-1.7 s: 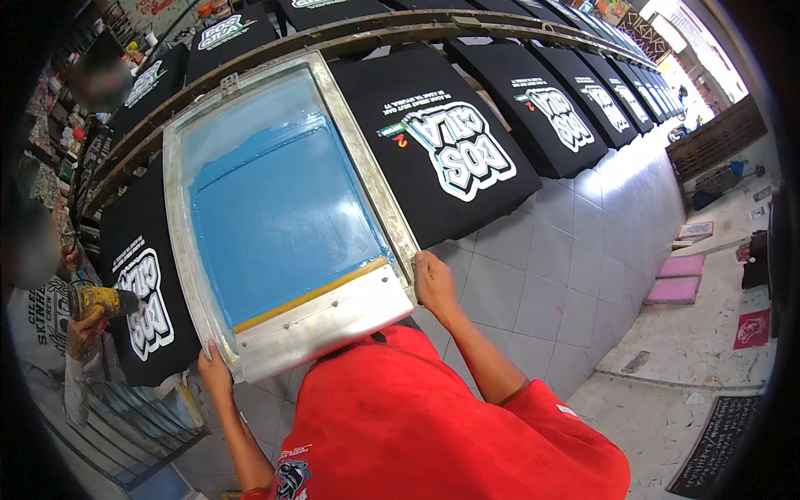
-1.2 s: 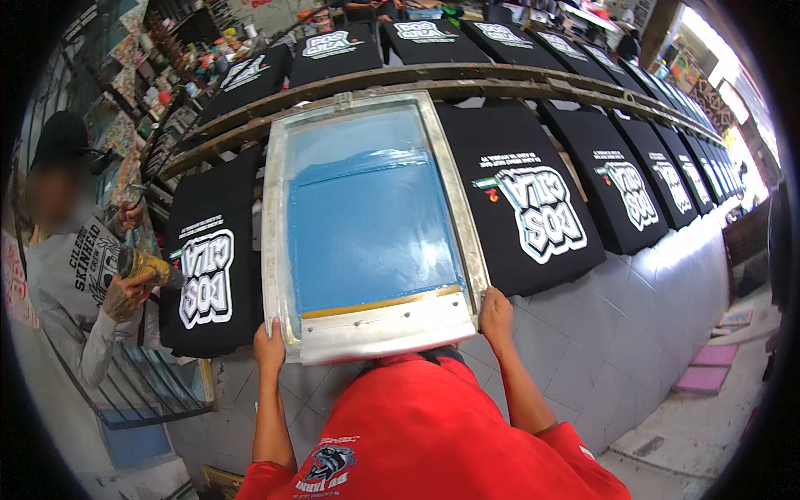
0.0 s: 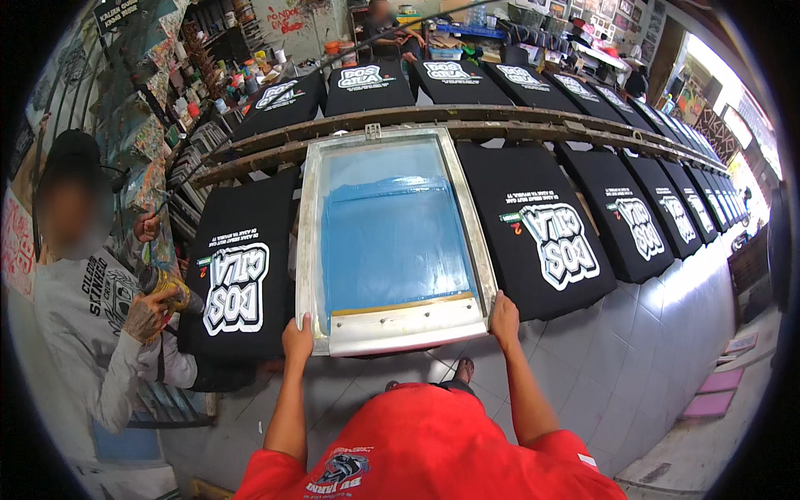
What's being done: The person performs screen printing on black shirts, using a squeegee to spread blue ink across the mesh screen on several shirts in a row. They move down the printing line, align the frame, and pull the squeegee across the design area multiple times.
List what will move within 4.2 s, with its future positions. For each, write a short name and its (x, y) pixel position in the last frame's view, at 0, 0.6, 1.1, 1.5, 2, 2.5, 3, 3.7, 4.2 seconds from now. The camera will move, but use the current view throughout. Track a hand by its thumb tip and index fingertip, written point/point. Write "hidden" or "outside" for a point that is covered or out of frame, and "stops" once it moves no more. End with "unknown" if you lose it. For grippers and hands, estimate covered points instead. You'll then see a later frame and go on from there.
left hand: (306, 314)/(301, 321) (279, 360)/(290, 356) (424, 435)/(418, 432) (496, 390)/(486, 389) (592, 338)/(584, 334) (607, 336)/(599, 333) (640, 339)/(632, 339) (695, 282)/(690, 281) (692, 291)/(684, 292)
right hand: (499, 292)/(495, 302) (510, 339)/(505, 335) (560, 464)/(560, 469) (559, 464)/(556, 467) (602, 459)/(595, 463) (630, 433)/(623, 439) (703, 350)/(701, 352) (693, 366)/(689, 373) (731, 309)/(729, 312)

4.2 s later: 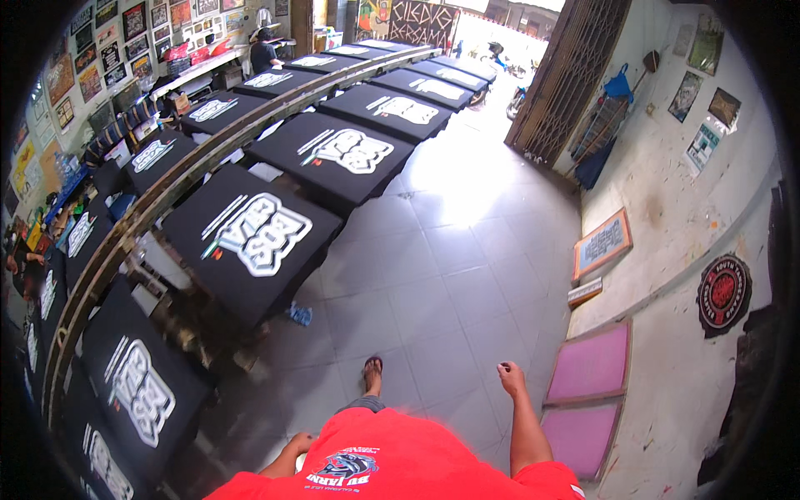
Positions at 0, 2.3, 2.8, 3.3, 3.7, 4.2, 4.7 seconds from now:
left hand: (321, 440)/(312, 441) (440, 207)/(442, 213) (486, 210)/(485, 220) (490, 272)/(491, 278) (488, 324)/(488, 330) (501, 295)/(502, 292) (483, 404)/(481, 404)
right hand: (496, 368)/(500, 367) (545, 93)/(536, 91) unknown

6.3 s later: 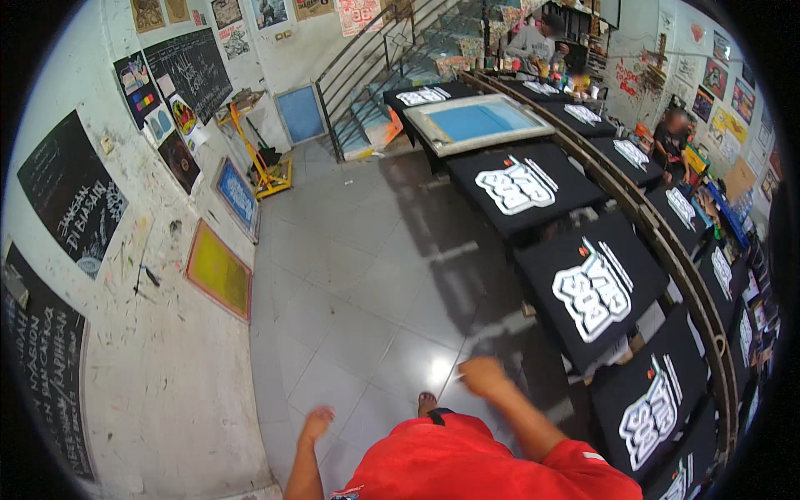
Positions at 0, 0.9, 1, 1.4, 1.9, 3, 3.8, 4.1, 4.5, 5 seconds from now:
aluminum screen printing frame with blue mesh: (475, 121) (475, 121) (475, 121) (475, 121) (476, 123) (436, 94) (425, 93) (427, 94) stops
aluminum squeegee with yellow blade: (429, 129) (429, 129) (429, 129) (429, 129) (443, 137) (399, 103) (393, 101) (396, 101) stops
left hand: (329, 413)/(332, 412) (281, 256)/(276, 258) (304, 210)/(302, 212) (365, 136)/(367, 139) (424, 120)/(427, 118) (400, 92)/(401, 99) (393, 94)/(390, 100) (395, 94)/(392, 100) stops
right hand: (461, 381)/(462, 373) (446, 177)/(456, 172) (463, 172)/(477, 169) (472, 156)/(490, 160) (488, 169)/(485, 179) (424, 121)/(427, 130) (418, 112)/(416, 123) (422, 113)/(422, 125) (429, 114)/(428, 127) (430, 114)/(424, 124)

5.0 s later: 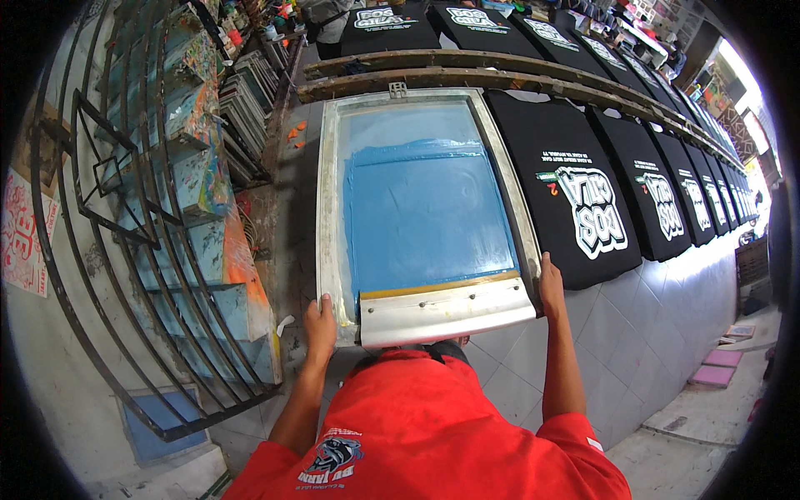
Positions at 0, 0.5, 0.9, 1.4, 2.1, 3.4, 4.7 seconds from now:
aluminum squeegee with yellow blade: (445, 311) (445, 310) (442, 310) (444, 309) (441, 315) (439, 293) (422, 149)
left hand: (325, 295)/(325, 303) (329, 293)/(322, 299) (308, 308)/(317, 303) (312, 303)/(321, 299) (322, 306)/(323, 303) (325, 308)/(315, 300) (365, 160)/(367, 149)
right hand: (547, 252)/(535, 273) (541, 252)/(529, 267) (548, 280)/(541, 274) (541, 284)/(542, 272) (513, 329)/(509, 304) (517, 296)/(518, 272) (477, 150)/(476, 141)

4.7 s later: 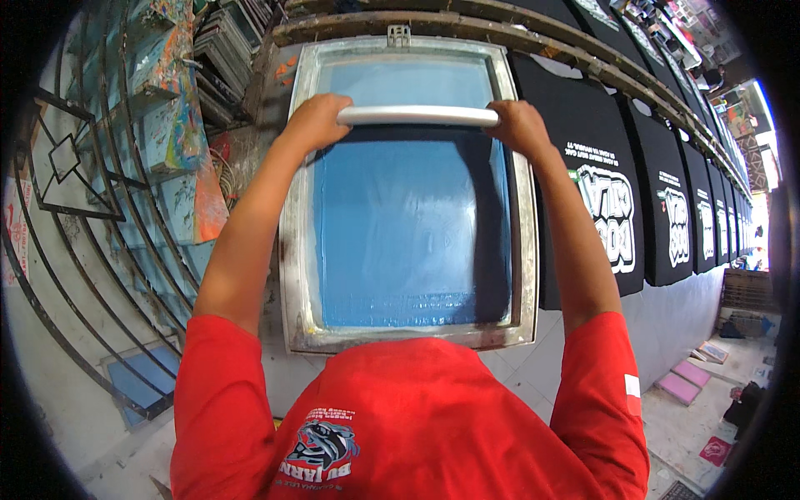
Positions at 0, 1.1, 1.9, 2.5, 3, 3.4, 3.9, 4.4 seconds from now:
aluminum squeegee with yellow blade: (419, 119) (413, 332) (415, 118) (422, 275) (424, 327) (423, 325) (423, 136) (421, 132)
left hand: (343, 126)/(348, 112) (334, 348)/(344, 326) (334, 124)/(339, 114) (336, 289)/(344, 270) (337, 340)/(344, 324) (339, 337)/(347, 320) (335, 147)/(339, 135) (339, 139)/(343, 129)
right hand: (490, 129)/(491, 117) (500, 334)/(496, 325) (488, 126)/(489, 118) (505, 280)/(503, 267) (506, 326)/(503, 315) (507, 325)/(505, 313) (501, 147)/(500, 133) (497, 141)/(495, 131)

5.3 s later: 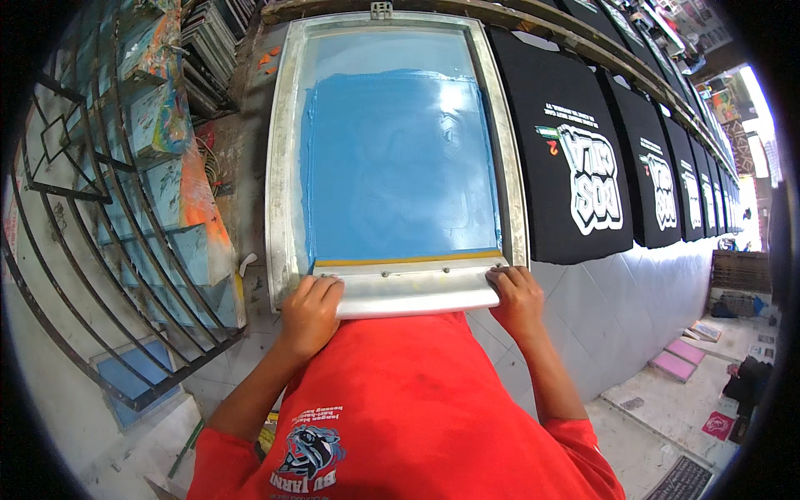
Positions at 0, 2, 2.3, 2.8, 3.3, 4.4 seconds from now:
aluminum screen printing frame with blue mesh: (398, 156) (485, 183) (599, 269) (626, 378) (632, 380) (623, 394)
aluminum squeegee with yellow blade: (412, 286) (479, 342) (533, 396) (538, 447) stops
left hand: (332, 305)/(341, 286) (327, 294)/(328, 294) (478, 347)/(460, 337) (562, 403)/(545, 389) (570, 421)/(553, 401) (568, 434)/(552, 413)
right hand: (493, 282)/(494, 279) (602, 311)/(589, 309) (617, 400)/(613, 394) (575, 459)/(578, 459) (576, 457)/(575, 454) (574, 464)/(569, 455)

